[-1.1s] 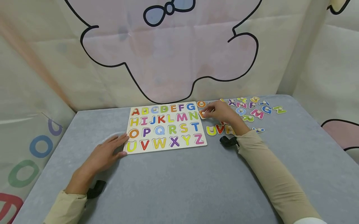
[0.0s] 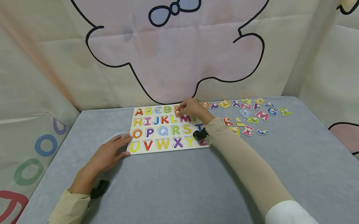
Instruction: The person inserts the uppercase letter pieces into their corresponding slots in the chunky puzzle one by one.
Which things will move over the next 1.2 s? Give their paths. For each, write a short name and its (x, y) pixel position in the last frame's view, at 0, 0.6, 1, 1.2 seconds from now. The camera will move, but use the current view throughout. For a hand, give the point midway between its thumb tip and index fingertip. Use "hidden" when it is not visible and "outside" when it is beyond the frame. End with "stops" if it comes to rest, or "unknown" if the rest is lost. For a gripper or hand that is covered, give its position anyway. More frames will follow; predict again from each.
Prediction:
right hand: (179, 113) (179, 108) (180, 108) (186, 103)

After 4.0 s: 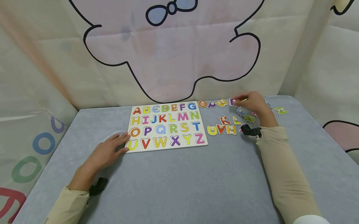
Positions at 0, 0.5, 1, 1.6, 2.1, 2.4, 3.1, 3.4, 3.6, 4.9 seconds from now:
purple letter F piece: (233, 102) (216, 109) (211, 114) (210, 115) (196, 111) (187, 108) (182, 106) stops
right hand: (236, 101) (219, 108) (213, 114) (212, 115) (198, 111) (190, 108) (184, 107) (186, 105) (195, 104) (273, 103)

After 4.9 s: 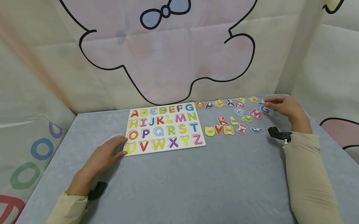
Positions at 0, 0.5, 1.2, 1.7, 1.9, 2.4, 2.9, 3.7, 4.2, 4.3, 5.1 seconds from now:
blue letter G piece: (265, 110) (264, 109) (253, 105) (226, 109) (218, 112) (211, 118) (207, 116) (188, 108) stops
right hand: (269, 102) (270, 108) (257, 105) (228, 109) (221, 111) (214, 117) (210, 115) (191, 108) (191, 107) (192, 105) (223, 101)

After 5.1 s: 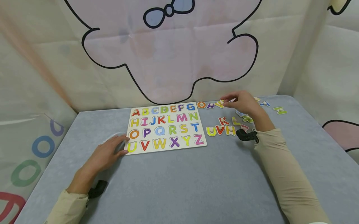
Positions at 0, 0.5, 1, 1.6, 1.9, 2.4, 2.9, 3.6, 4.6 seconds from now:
yellow letter H piece: (230, 130) (230, 130) (230, 131) (228, 127) (213, 122) (198, 127) (198, 127) (181, 126) (134, 122)
right hand: (225, 102) (228, 111) (233, 131) (230, 129) (216, 124) (199, 128) (200, 128) (182, 126) (136, 121)

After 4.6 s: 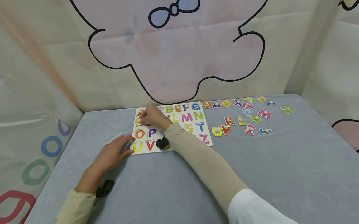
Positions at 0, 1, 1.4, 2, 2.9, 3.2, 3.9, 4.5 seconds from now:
pink letter I piece: (250, 129) (250, 129) (250, 129) (250, 129) (250, 129) (243, 123) (245, 119) (216, 116)
right hand: (141, 121) (157, 118) (189, 112) (241, 118) (252, 129) (245, 124) (247, 120) (218, 117)

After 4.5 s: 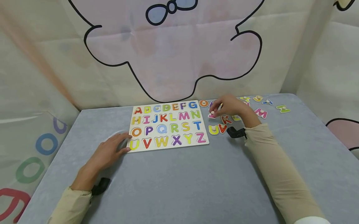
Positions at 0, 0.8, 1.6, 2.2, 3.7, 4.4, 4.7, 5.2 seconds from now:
pink letter I piece: (213, 114) (208, 117) (203, 116) (175, 116) (146, 119) stops
right hand: (215, 115) (210, 118) (205, 115) (175, 116) (147, 119) (168, 116) (189, 113) (231, 116)

